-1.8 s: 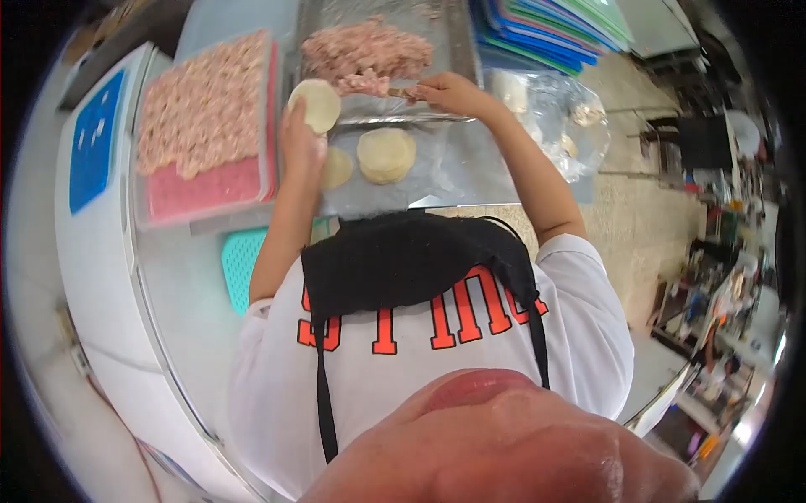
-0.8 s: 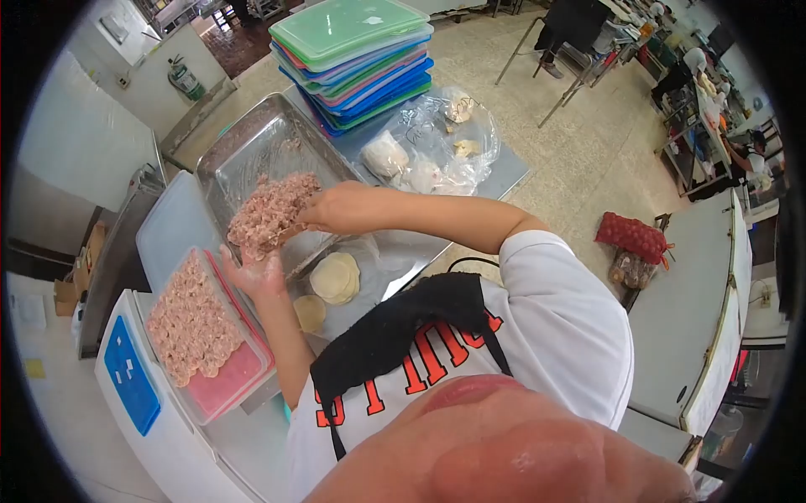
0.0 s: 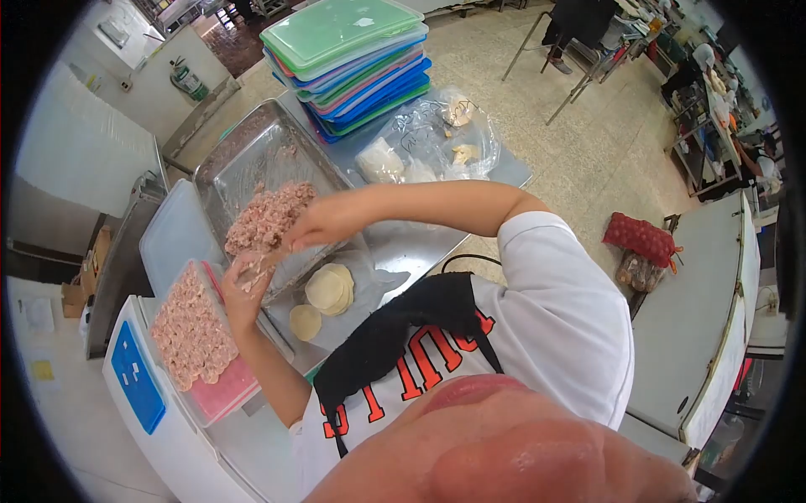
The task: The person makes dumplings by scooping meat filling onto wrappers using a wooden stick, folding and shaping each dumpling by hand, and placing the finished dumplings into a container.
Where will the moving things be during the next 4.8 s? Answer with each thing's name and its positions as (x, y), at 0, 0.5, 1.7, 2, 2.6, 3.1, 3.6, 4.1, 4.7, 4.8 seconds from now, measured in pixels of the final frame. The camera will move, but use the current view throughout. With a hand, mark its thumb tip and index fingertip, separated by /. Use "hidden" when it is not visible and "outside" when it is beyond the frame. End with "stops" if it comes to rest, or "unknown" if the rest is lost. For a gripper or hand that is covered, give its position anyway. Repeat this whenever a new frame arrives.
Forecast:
wooden stick: (272, 258) (311, 208) (291, 234) (300, 246) (297, 279) (275, 242) (303, 260) (317, 243) (287, 267) (290, 270)
dumpling wrapper with filling: (251, 272) (250, 267) (226, 308) (196, 394) (183, 383) stops
dumpling wrapper with filling: (305, 322) (305, 322) (305, 322) (305, 322) (305, 322) (305, 322) (301, 315) (287, 318) (288, 315) (298, 318)
left hand: (269, 264)/(259, 258) (264, 255)/(251, 248) (247, 316)/(227, 300) (202, 397)/(180, 394) (206, 381)/(177, 369) (278, 338)/(270, 329) (297, 322)/(295, 319) (258, 321)/(262, 315) (285, 329)/(288, 318) (280, 323)/(281, 314)
right hand: (302, 240)/(290, 238) (324, 203)/(321, 202) (310, 230)/(297, 220) (314, 250)/(305, 245) (310, 291)/(304, 276) (296, 233)/(275, 234) (311, 247)/(305, 250) (322, 233)/(325, 229) (290, 257)/(290, 253) (295, 261)/(296, 259)

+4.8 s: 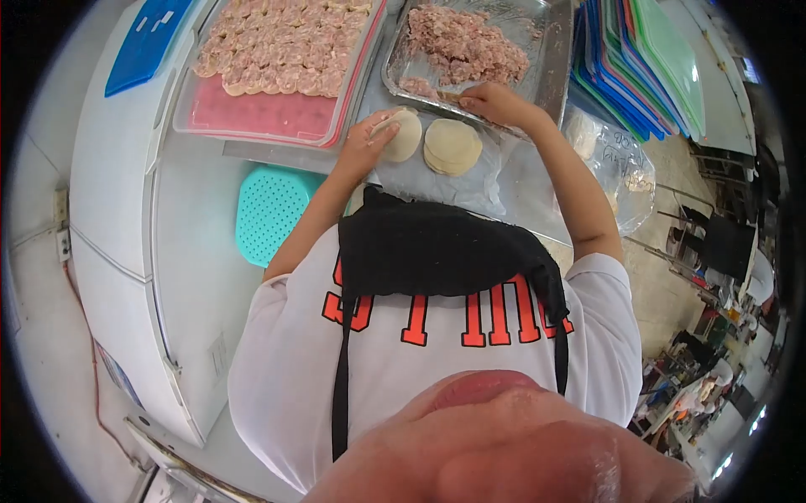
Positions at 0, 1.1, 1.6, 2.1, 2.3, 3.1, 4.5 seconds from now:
wooden stick: (448, 96) (458, 94) (470, 82) (512, 93) (508, 97) (526, 95) (462, 72)
dumpling wrapper with filling: (402, 132) (384, 66) (403, 68) (447, 60) (455, 72) (477, 72) (215, 87)
left hand: (395, 121)/(401, 114) (362, 44)/(382, 39) (367, 36)/(406, 39) (471, 67)/(466, 20) (481, 95)/(488, 73) (514, 94)/(510, 62) (211, 96)/(194, 74)
right hand: (465, 98)/(462, 95) (483, 96)/(482, 102) (505, 96)/(503, 81) (541, 113)/(533, 104) (546, 118)/(536, 103) (559, 115)/(547, 97) (474, 89)/(476, 73)

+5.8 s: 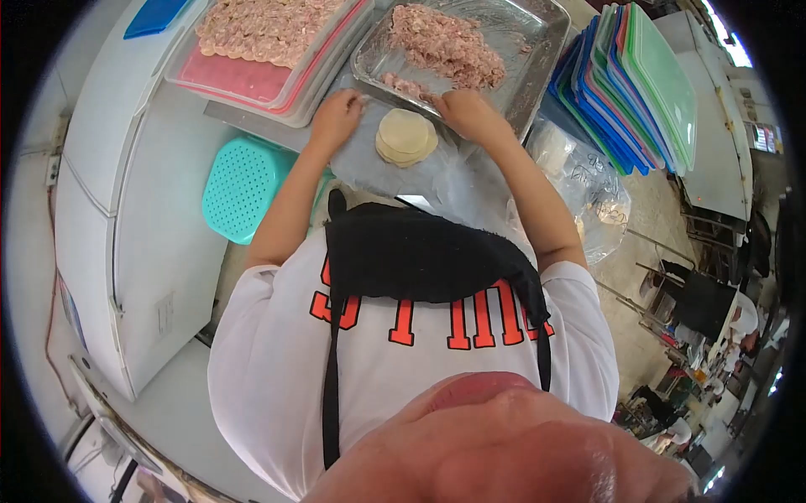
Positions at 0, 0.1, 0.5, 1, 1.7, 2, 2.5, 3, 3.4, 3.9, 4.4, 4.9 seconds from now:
wooden stick: (426, 98) (437, 100) (414, 89) (431, 100) (427, 85) (446, 64) (444, 75) (434, 74) (432, 54) (475, 65) (478, 62) (484, 84)
dumpling wrapper with filling: (360, 101) (347, 102) (358, 118) (353, 119) (347, 119) (360, 78) (374, 46) (361, 40) (392, 42) (427, 41) (445, 44) (442, 64)
left hand: (364, 103)/(360, 97) (350, 96)/(347, 92) (350, 92)/(356, 94) (358, 107)/(362, 101) (341, 117)/(343, 106) (346, 63)/(348, 58) (331, 22)/(368, 16) (332, 13)/(356, 8) outside/(405, 10) (439, 50)/outside (458, 59)/(457, 30) (460, 89)/(472, 58)
right hand: (440, 101)/(452, 106) (451, 98)/(459, 109) (429, 85)/(440, 88) (440, 97)/(456, 107) (438, 72)/(445, 89) (447, 61)/(443, 80) (469, 88)/(474, 78) (456, 83)/(458, 94) (464, 82)/(465, 73) (507, 93)/(502, 84) (508, 89)/(507, 74) (518, 114)/(514, 98)

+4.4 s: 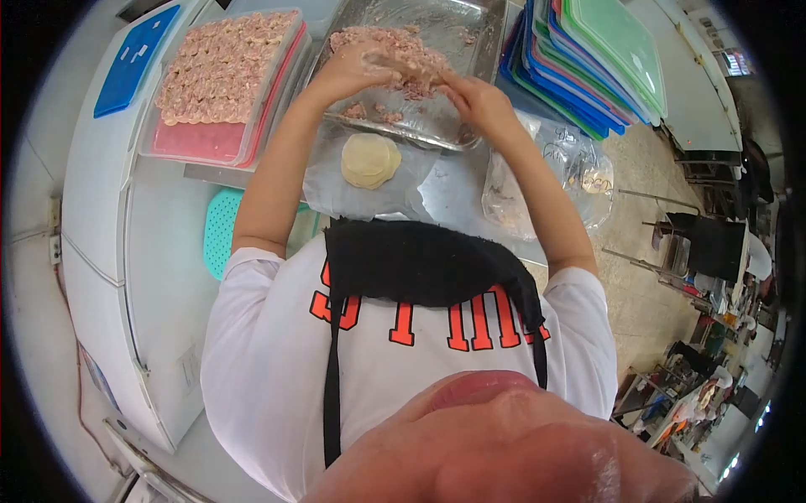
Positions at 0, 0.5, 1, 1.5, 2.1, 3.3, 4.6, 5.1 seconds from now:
wooden stick: (412, 72) (423, 97) (371, 113) (242, 146) (277, 123) (402, 134) (440, 113) (440, 113)
dumpling wrapper with filling: (378, 63) (374, 86) (346, 87) (219, 109) (156, 114) hidden hidden hidden
stack of round wrappers: (370, 161) (370, 161) (370, 161) (370, 161) (370, 161) (377, 160) (380, 111) (407, 137)
left hand: (391, 75)/(386, 45) (396, 105)/(401, 71) (374, 106)/(369, 65) (229, 128)/(223, 95) (163, 123)/(153, 100) (372, 173)/(374, 152) (320, 69)/(389, 72) (364, 134)/(383, 115)
right hand: (447, 89)/(443, 75) (458, 112)/(453, 97) (444, 116)/(441, 96) (325, 130)/(328, 108) (341, 147)/(349, 126) (437, 129)/(445, 131) (387, 110)/(376, 83) (413, 125)/(405, 101)

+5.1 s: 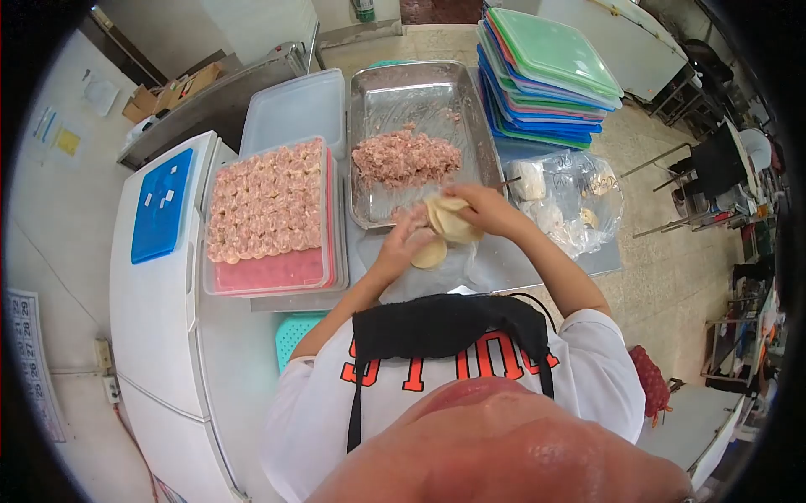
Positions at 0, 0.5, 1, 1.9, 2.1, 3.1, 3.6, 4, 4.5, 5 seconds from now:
wooden stick: (499, 186) (499, 186) (499, 186) (499, 186) (499, 186) (499, 186) (499, 186) (499, 186) (459, 202) (457, 204)
stack of round wrappers: (453, 219) (471, 264) (391, 232) (410, 190) (413, 216) (405, 248) (407, 241) (427, 251) (423, 255) (423, 255)
left hand: (429, 227)/(431, 208) (434, 262)/(441, 236) (386, 240)/(372, 216) (367, 195)/(396, 172) (351, 188)/(412, 172) (362, 200)/(419, 189) (355, 206)/(411, 198) (361, 224)/(370, 209) (402, 259)/(388, 247) (412, 253)/(405, 244)
right hand: (460, 207)/(445, 190) (465, 253)/(459, 243) (450, 251)/(440, 239) (414, 200)/(404, 183) (416, 207)/(400, 192) (408, 237)/(390, 225) (407, 234)/(390, 215) (418, 234)/(419, 226) (483, 195)/(476, 188) (468, 201)/(478, 199)

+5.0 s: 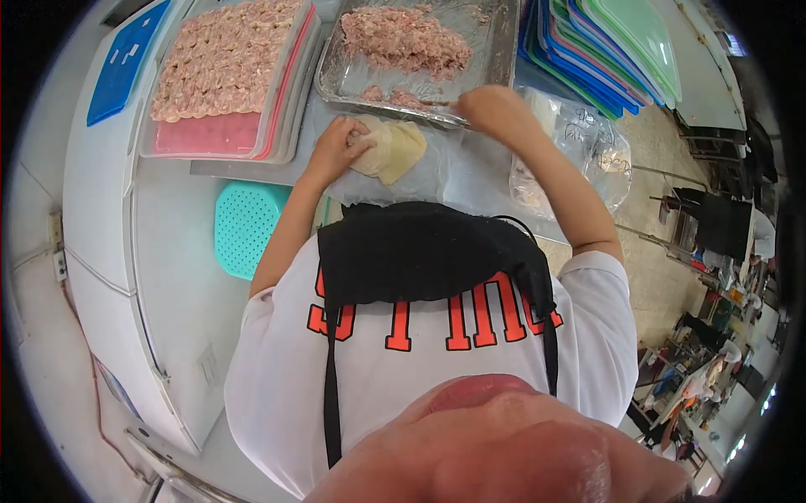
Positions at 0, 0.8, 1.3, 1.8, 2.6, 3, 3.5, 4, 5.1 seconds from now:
wooden stick: (441, 103) (403, 100) (414, 60) (411, 48) (448, 61) (480, 58) (453, 48) (453, 69) (383, 106)
dumpling wrapper with filling: (366, 141) (351, 130) (376, 57) (382, 48) (381, 48) (418, 45) (398, 44) (402, 60) (164, 128)
left hand: (372, 142)/(367, 130) (354, 122)/(353, 118) (351, 29)/(375, 25) (361, 18)/(382, 13) (344, 13)/(389, 15) (442, 63)/(442, 20) (423, 59)/(404, 38) (428, 81)/(429, 44) (170, 134)/(154, 105)
right hand: (459, 106)/(472, 109) (420, 93)/(428, 102) (429, 61)/(418, 76) (444, 68)/(445, 59) (473, 77)/(469, 64) (507, 76)/(496, 71) (477, 64)/(470, 54) (495, 86)/(483, 73) (402, 122)/(401, 110)

